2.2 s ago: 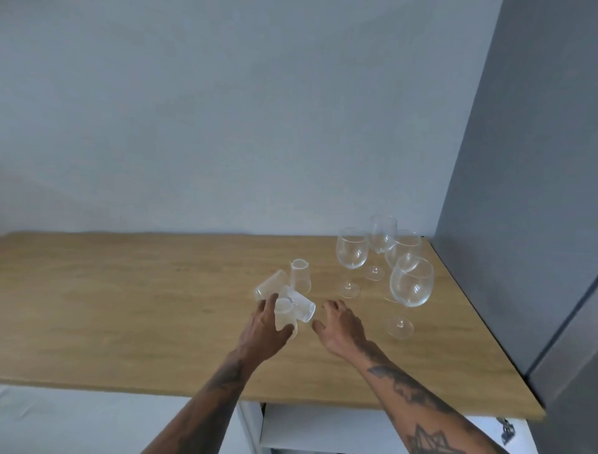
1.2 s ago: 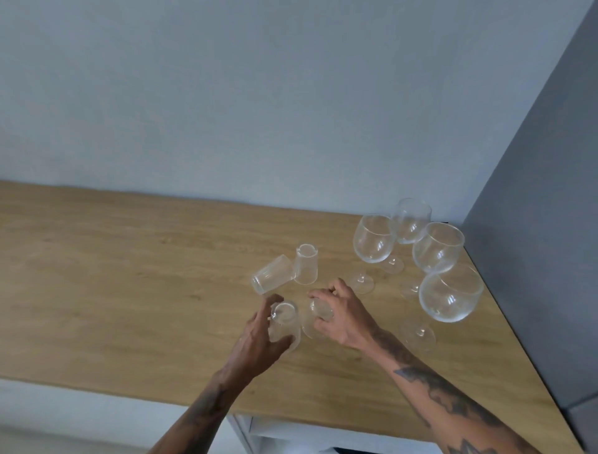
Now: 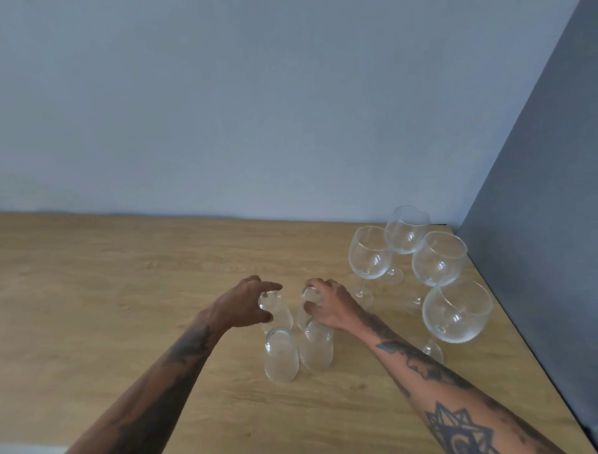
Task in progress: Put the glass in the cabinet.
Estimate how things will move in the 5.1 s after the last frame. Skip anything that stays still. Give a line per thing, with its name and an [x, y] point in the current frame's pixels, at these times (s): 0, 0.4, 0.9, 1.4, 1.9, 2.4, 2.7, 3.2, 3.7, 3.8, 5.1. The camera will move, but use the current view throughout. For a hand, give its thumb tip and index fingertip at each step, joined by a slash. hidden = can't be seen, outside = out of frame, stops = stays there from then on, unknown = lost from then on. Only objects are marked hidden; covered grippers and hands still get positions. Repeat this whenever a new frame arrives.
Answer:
wine glass: [370, 257] [370, 257] [370, 258] [378, 325] [380, 331] stops
wine glass: [456, 314] [456, 314] [452, 310] [444, 326] stops
wine glass: [406, 233] [406, 233] [406, 233] [406, 233] [406, 233] [401, 241] [371, 266] [369, 272] stops
wine glass: [438, 262] [438, 262] [438, 262] [438, 262] [438, 262] [441, 263] [426, 275] [419, 280] stops
left hand: [271, 317]/[280, 284] [287, 279]/[295, 251] [388, 263]/[363, 221] [406, 342]/[382, 283] [403, 227]/[389, 205] [397, 234]/[400, 235] [372, 263]/[374, 264] [371, 271]/[373, 271] [356, 275]/[357, 261] [345, 277]/[348, 264] [290, 373]/[282, 337]
right hand: [306, 303]/[307, 281] [325, 281]/[326, 259] [445, 310]/[461, 276] [438, 325]/[443, 283] [468, 248]/[483, 223] [438, 255]/[443, 233] [425, 272]/[426, 248] [420, 279]/[422, 249] [418, 280]/[420, 249] [419, 280]/[424, 246] [310, 355]/[318, 337]

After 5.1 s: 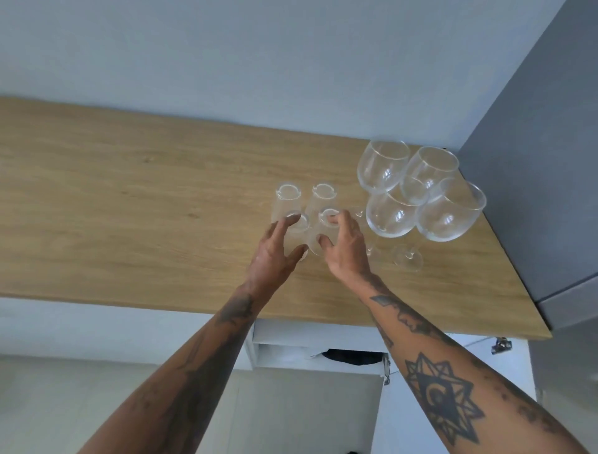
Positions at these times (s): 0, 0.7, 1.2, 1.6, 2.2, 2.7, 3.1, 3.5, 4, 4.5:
small ribbed glass: [296, 234] [302, 306] [306, 372] [298, 300] [296, 298] hidden hidden hidden hidden [311, 332]
small ribbed glass: [325, 231] [359, 284] [341, 367] [329, 302] [326, 296] hidden hidden hidden hidden [350, 385]
small ribbed glass: [287, 200] [287, 200] [287, 200] [287, 200] [287, 200] [287, 200] [287, 200] [287, 200] [292, 226] [272, 352]
small ribbed glass: [322, 198] [322, 198] [322, 198] [322, 198] [322, 198] [322, 198] [322, 198] [322, 198] [324, 222] [349, 335]
left hand: [304, 250]/[297, 220] [314, 312]/[294, 282] [315, 370]/[297, 350] [305, 301]/[295, 284] [300, 303]/[293, 282] [295, 367]/[291, 342] [294, 266]/[283, 242] [300, 212]/[290, 187] [307, 228]/[291, 206] [289, 357]/[258, 335]
right hand: [322, 237]/[330, 222] [350, 290]/[368, 264] [335, 371]/[344, 353] [325, 304]/[334, 291] [323, 299]/[327, 283] [332, 361]/[335, 337] [327, 271]/[335, 249] [311, 208]/[326, 188] [316, 230]/[330, 210] [344, 354]/[366, 323]

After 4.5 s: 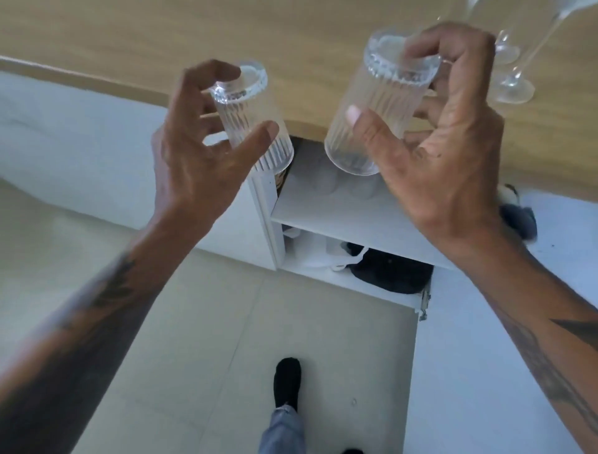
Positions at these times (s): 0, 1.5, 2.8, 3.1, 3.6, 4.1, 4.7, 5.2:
small ribbed glass: [252, 119] [324, 192] hidden hidden [331, 191] stops
small ribbed glass: [378, 105] [360, 197] hidden hidden [372, 199] stops
wine glass: outside outside outside outside hidden hidden [434, 217] [430, 169]
wine glass: [565, 14] [565, 14] [565, 14] outside outside outside [475, 220] [476, 203]
left hand: [275, 129]/[232, 85] [329, 202]/[322, 177] outside outside outside [576, 253]/[567, 142] [424, 228]/[405, 195] [430, 166]/[413, 139]
right hand: [362, 109]/[415, 67] [350, 201]/[368, 183] outside outside unknown

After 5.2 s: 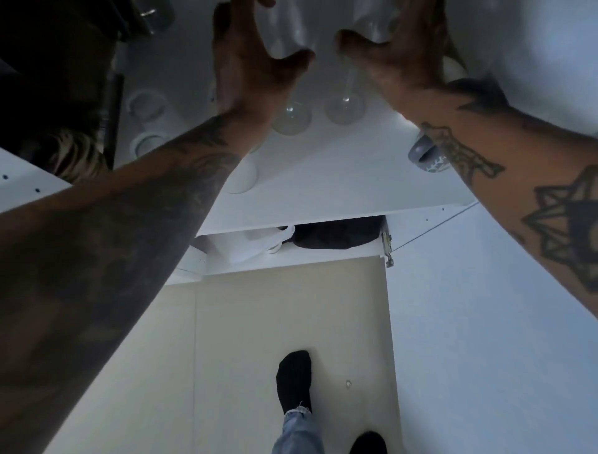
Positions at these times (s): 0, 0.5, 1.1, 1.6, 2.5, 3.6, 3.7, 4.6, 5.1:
wine glass: [288, 37] outside outside outside outside outside outside hidden hidden
wine glass: [427, 75] outside outside outside outside outside outside hidden hidden
wine glass: outside outside outside outside hidden [290, 122] [293, 104] [296, 112] [296, 112]
wine glass: outside outside outside outside hidden [427, 99] [409, 81] [386, 98] [386, 98]
left hand: [313, 53]/[266, 7] [301, 104]/[233, 54] unknown

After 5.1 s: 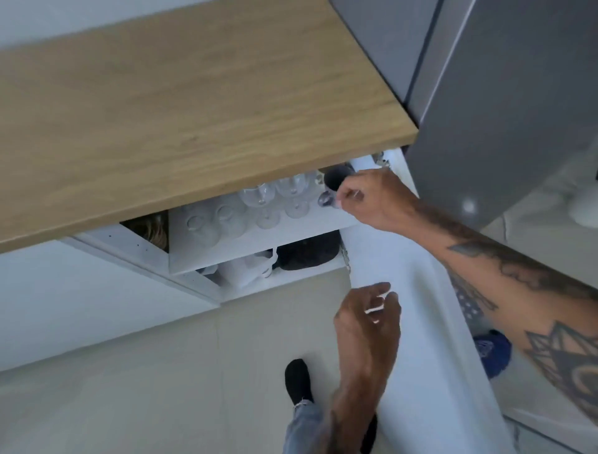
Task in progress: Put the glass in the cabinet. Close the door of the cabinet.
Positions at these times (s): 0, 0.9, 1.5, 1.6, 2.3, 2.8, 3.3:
white cabinet door: [430, 328] [370, 252] [299, 288] [297, 282] [283, 250] [277, 249] [277, 251]
left hand: [392, 298]/[393, 289] [343, 356]/[342, 312] [191, 399]/[201, 332] [199, 387]/[198, 322] [175, 272]/[159, 226] [184, 263]/[162, 213] [184, 258]/[160, 211]
right hand: [346, 197]/[344, 199] [367, 250]/[365, 250] [291, 246]/[290, 240] [281, 242]/[283, 230] [258, 225]/[248, 196] [243, 189]/[250, 169] [235, 181]/[244, 160]

